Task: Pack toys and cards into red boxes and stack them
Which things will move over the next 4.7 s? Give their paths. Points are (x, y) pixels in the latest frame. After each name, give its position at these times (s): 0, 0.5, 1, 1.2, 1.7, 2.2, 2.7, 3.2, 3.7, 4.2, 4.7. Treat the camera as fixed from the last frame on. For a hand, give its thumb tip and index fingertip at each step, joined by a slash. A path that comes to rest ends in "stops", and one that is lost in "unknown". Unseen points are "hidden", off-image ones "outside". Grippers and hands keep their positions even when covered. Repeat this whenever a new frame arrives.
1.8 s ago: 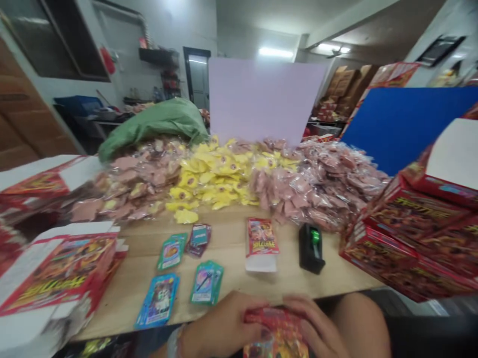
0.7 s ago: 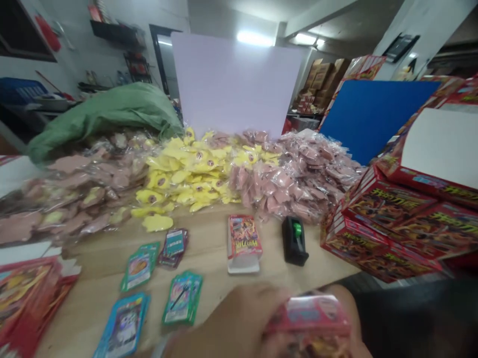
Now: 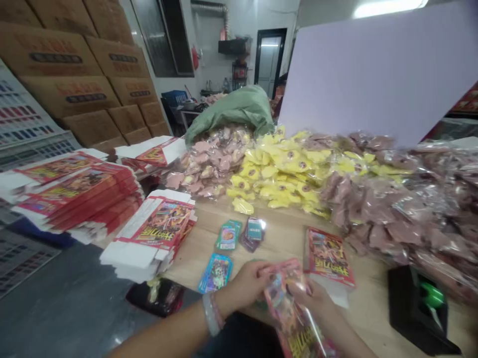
red printed toy box: (295, 313) (297, 291) (297, 291) (297, 291) (319, 272) (339, 255) (363, 320) outside outside outside (382, 334)
green-bordered card: (228, 236) (228, 236) (231, 230) (262, 233) hidden hidden hidden hidden hidden hidden hidden
purple-bordered card: (255, 230) (255, 230) (252, 230) (282, 234) (407, 206) outside hidden hidden hidden hidden hidden
pink toy in clear wrapper: hidden hidden hidden hidden (387, 207) (459, 249) hidden hidden hidden hidden hidden
left hand: (269, 270)/(273, 268) (234, 245)/(234, 241) (235, 242)/(234, 241) (254, 228)/(259, 230) (324, 307)/(368, 317) (345, 281)/(341, 231) (363, 347)/(339, 263) unknown
right hand: (294, 280)/(290, 276) (253, 241)/(249, 238) (262, 232)/(258, 233) (289, 225)/(281, 227) (417, 210)/(420, 200) outside (400, 356)/(387, 341) unknown

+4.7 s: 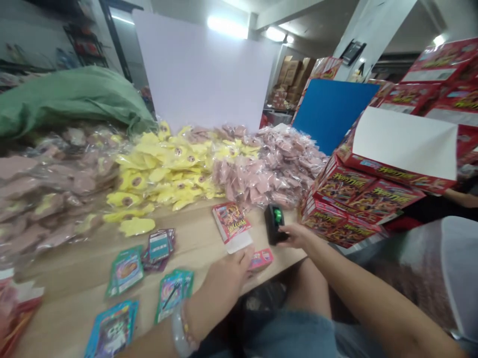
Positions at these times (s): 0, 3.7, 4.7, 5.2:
red printed toy box: (250, 265) (393, 134) (371, 133) (369, 136)
red printed toy box: hidden (283, 207) (313, 193) (251, 207)
left hand: (248, 270)/(254, 249) (320, 168)/(338, 181) (403, 186)/(406, 162) (324, 177)/(294, 139)
right hand: (279, 225)/(277, 228) (456, 182)/(419, 183) (388, 123)/(397, 109) (411, 126)/(440, 99)

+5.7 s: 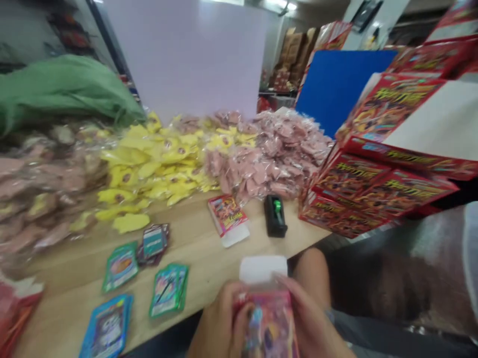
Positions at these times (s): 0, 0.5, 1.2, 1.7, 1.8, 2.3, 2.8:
red printed toy box: (265, 323) outside outside outside outside (243, 265) (244, 243)
right hand: (270, 284)/(242, 277) (252, 331)/(231, 305) (250, 339)/(238, 347) (259, 331)/(240, 333) outside/(230, 343) (280, 219)/(278, 222) (264, 239)/(266, 253)

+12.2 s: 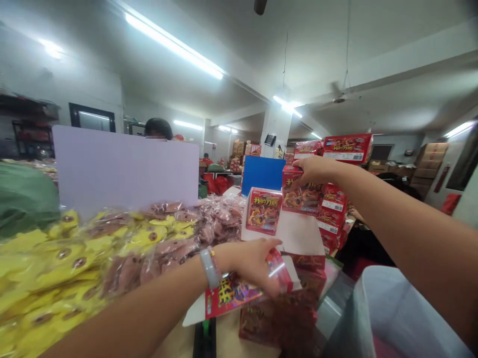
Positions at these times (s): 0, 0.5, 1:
red printed toy box: (246, 288) (240, 283) (239, 276)
left hand: (274, 299)/(281, 240) (265, 301)/(282, 249) (259, 294)/(282, 250)
right hand: (289, 188)/(290, 168) (281, 177)/(286, 168) (281, 178)/(288, 170)

